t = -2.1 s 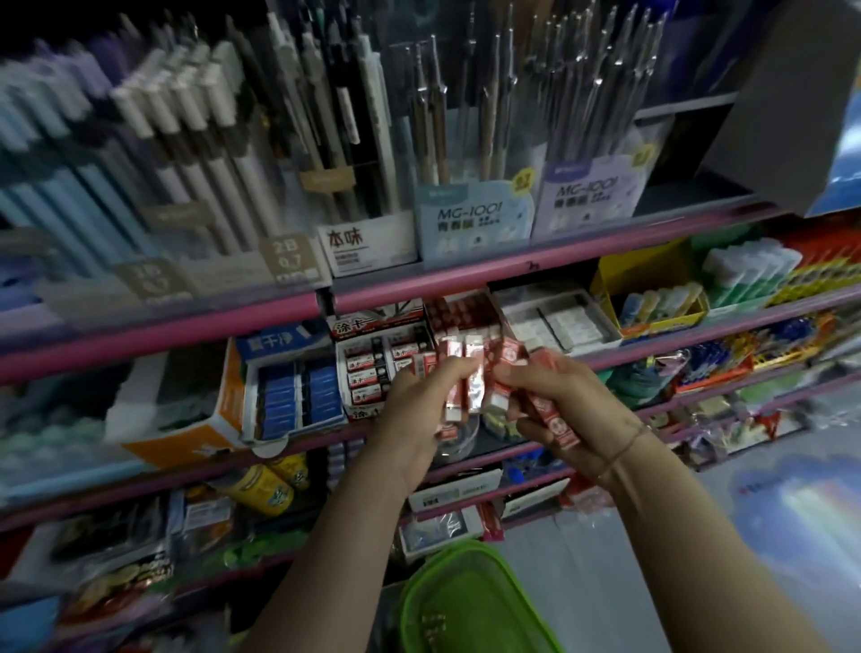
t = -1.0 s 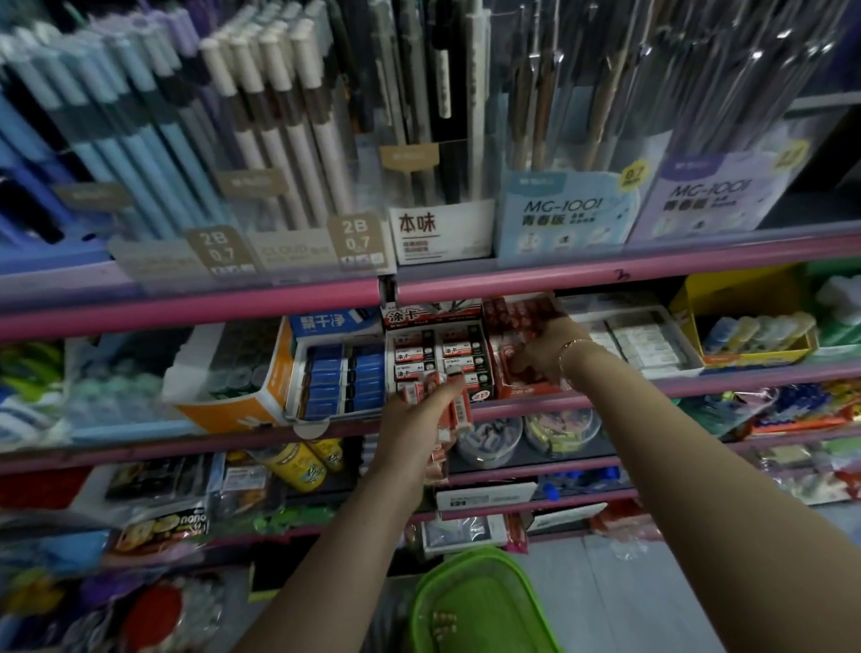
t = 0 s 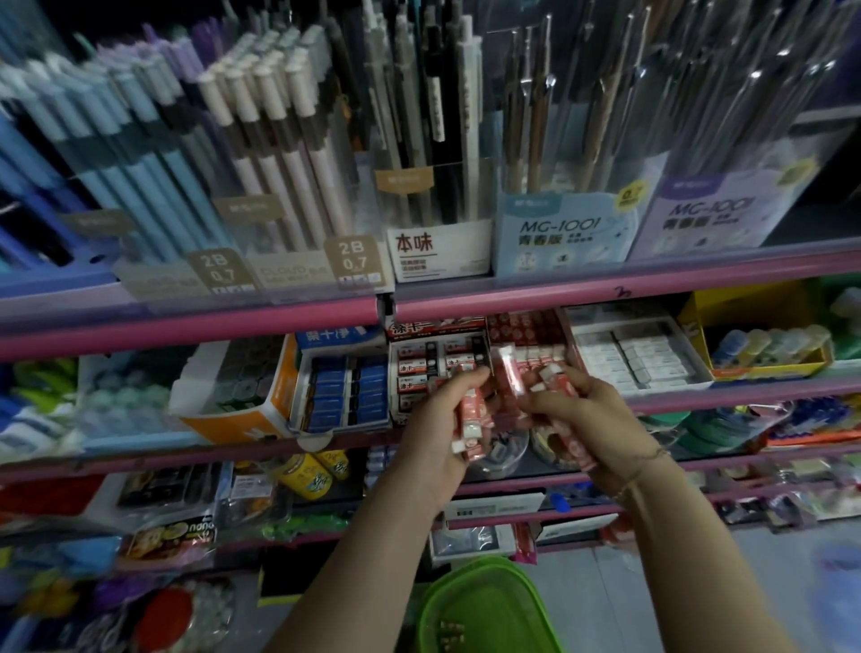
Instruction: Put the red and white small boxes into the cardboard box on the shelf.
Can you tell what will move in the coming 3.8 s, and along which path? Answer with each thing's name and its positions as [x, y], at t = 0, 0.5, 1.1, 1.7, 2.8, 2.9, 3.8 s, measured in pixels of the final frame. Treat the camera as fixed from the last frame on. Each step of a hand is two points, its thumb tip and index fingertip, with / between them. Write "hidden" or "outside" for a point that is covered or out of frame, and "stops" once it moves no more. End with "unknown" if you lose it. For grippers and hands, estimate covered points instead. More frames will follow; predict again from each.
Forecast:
bunch of small red and white boxes: [470, 417] [456, 390] [486, 380] [447, 405] [517, 380] [516, 382] [505, 369]
bunch of small red and white boxes: [556, 400] [569, 381] [555, 355] [528, 358] [582, 376] [586, 377] [568, 343]
left hand: [492, 377]/[504, 382] [497, 372]/[468, 374] [522, 387]/[504, 373] [481, 370]/[465, 382] [571, 403]/[546, 378] [568, 402]/[543, 378] [531, 381]/[520, 371]
right hand: [517, 407]/[516, 390] [530, 408]/[528, 382] [522, 366]/[534, 356] [514, 392]/[522, 370] [532, 380]/[534, 364] [537, 384]/[537, 364] [538, 355]/[552, 345]

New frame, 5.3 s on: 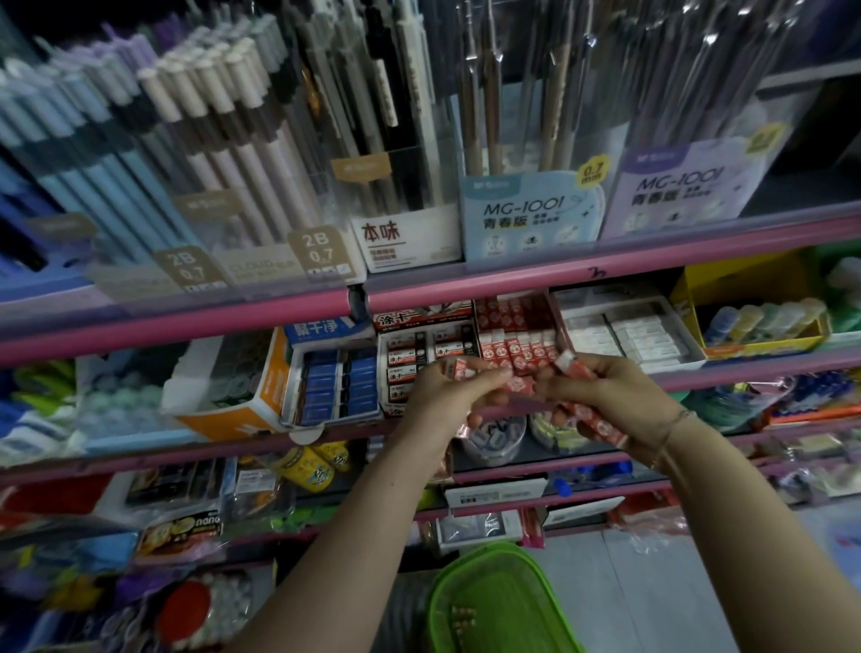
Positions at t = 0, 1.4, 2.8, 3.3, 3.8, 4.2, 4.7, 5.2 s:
bunch of small red and white boxes: [465, 378] [508, 363] [518, 369] [520, 373] [498, 346] [521, 374] [498, 360] [537, 348]
bunch of small red and white boxes: [581, 394] [572, 344] [577, 350] [560, 354] [579, 357] [576, 375] [597, 372] [598, 369]
left hand: [512, 375]/[499, 368] [559, 366]/[546, 369] [537, 376]/[540, 353] [536, 384]/[541, 364] [536, 341]/[543, 338] [570, 387]/[549, 373] [540, 362]/[542, 365] [564, 362]/[556, 339]
right hand: [536, 395]/[539, 389] [538, 332]/[531, 328] [567, 355]/[581, 356] [550, 363]/[554, 365] [560, 349]/[541, 340] [566, 350]/[563, 339] [563, 389]/[563, 380] [583, 375]/[590, 372]

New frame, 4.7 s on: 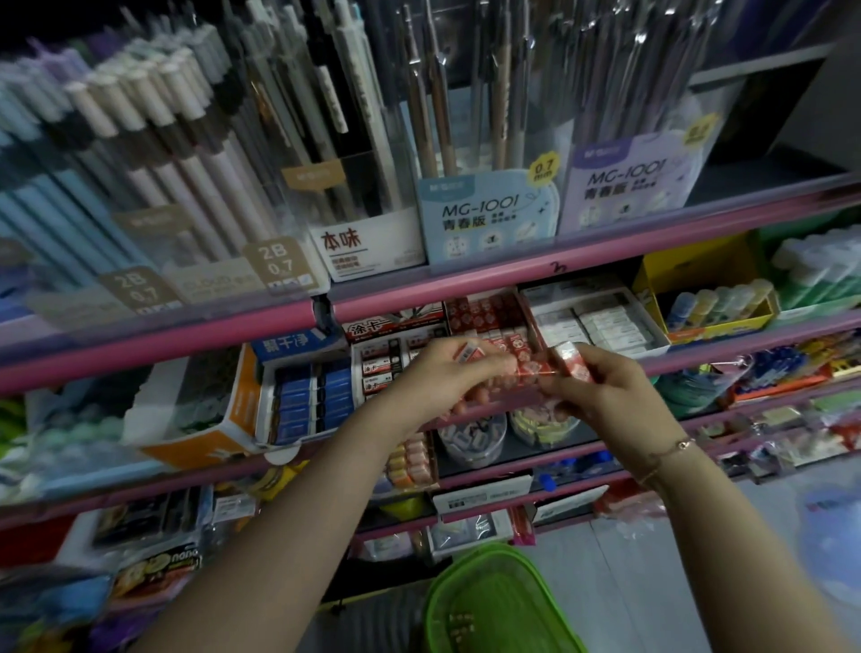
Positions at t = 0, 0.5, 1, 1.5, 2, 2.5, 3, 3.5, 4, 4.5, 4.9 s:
bunch of small red and white boxes: [471, 361] [510, 346] [511, 343] [504, 345] [449, 379] [405, 386] [428, 398] [468, 402] [451, 397] [417, 398] [444, 375]
bunch of small red and white boxes: [568, 365] [569, 362] [543, 361] [554, 346] [516, 354] [486, 368] hidden hidden hidden hidden hidden
left hand: [512, 359]/[514, 362] [537, 358]/[528, 336] [529, 359]/[522, 326] [521, 348]/[525, 326] [495, 383]/[491, 380] [420, 356]/[426, 351] [445, 366]/[448, 343] [487, 358]/[488, 338] [502, 394]/[488, 401] [418, 365]/[431, 351] [429, 355]/[435, 339]
right hand: [537, 384]/[536, 375] [555, 369]/[562, 365] [536, 361]/[544, 369] [553, 355]/[545, 365] [496, 369]/[516, 344] [486, 369]/[487, 360] [472, 377]/[466, 362] [474, 417]/[477, 403] [496, 390]/[492, 383] [487, 349]/[479, 355] [475, 368]/[466, 365]

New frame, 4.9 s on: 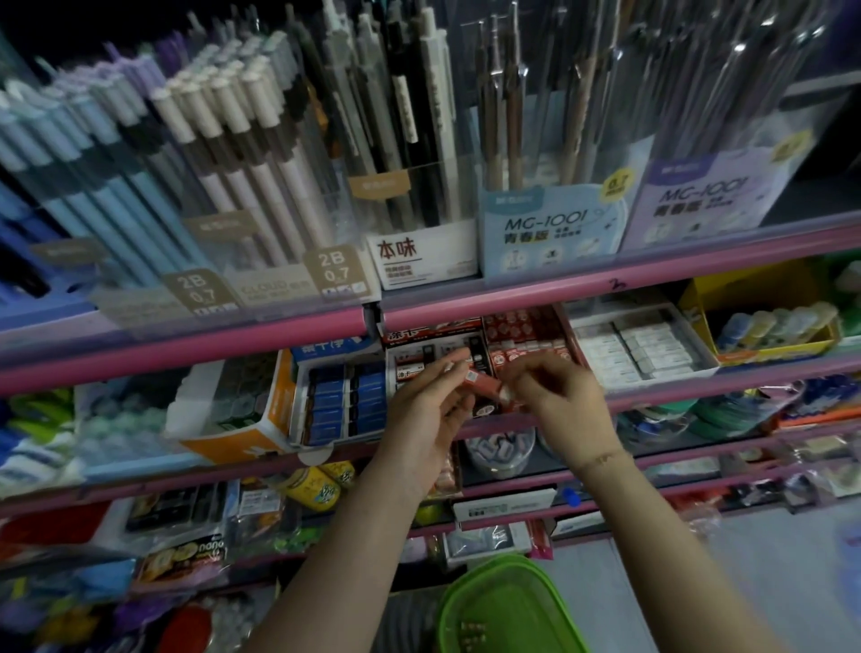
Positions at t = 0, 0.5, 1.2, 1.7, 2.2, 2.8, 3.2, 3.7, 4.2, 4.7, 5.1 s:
bunch of small red and white boxes: [483, 386] [559, 388] [526, 378] hidden hidden hidden hidden hidden hidden hidden hidden
few small red and white boxes: [472, 635] [472, 635] [472, 635] [472, 635] [472, 635] [482, 620] [489, 622] [548, 603] [543, 516] [483, 392] [524, 385]
left hand: [469, 365]/[474, 349] [533, 376]/[515, 394] [518, 380]/[512, 355] [523, 393]/[527, 363] outside [477, 631]/[476, 622] [490, 628]/[488, 604] [554, 589]/[555, 583] [558, 488]/[578, 462] [487, 373]/[501, 364] [518, 385]/[534, 364]
right hand: [515, 381]/[507, 378] [543, 396]/[551, 377] [536, 371]/[534, 371] [544, 396]/[541, 375] outside outside [478, 652]/outside [593, 578]/[594, 588] [610, 446]/[625, 451] [571, 341]/[570, 328] [553, 343]/[548, 336]

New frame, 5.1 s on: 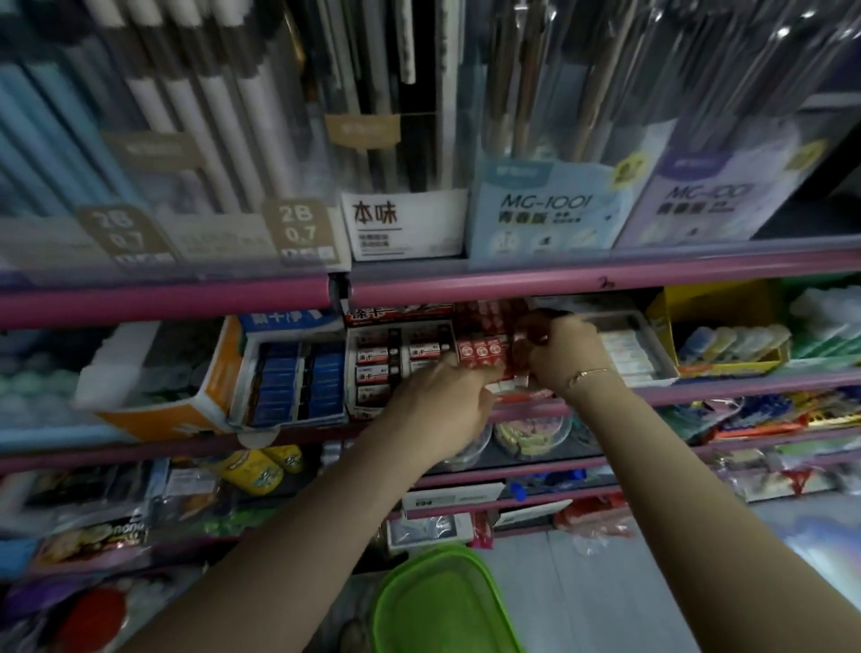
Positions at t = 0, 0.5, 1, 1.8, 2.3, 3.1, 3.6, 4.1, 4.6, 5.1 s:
few small red and white boxes: [491, 380] [460, 393] [498, 433] [510, 369] [489, 384] [540, 352] [519, 365] stops
left hand: [487, 379]/[503, 359] [473, 370]/[475, 349] [522, 403]/[527, 409] [518, 377]/[506, 343] [491, 372]/[511, 353] [525, 380]/[529, 342] [525, 389]/[529, 344] [511, 392]/[514, 347] [512, 402]/[507, 319] [512, 397]/[491, 316]
right hand: [524, 339]/[519, 331] [518, 351]/[513, 338] [505, 429]/[508, 397] [535, 374]/[536, 355] [544, 379]/[533, 355] [553, 349]/[564, 351] [541, 380]/[539, 362] [540, 409]/[537, 368] [543, 406]/[540, 377] [540, 394]/[534, 352]

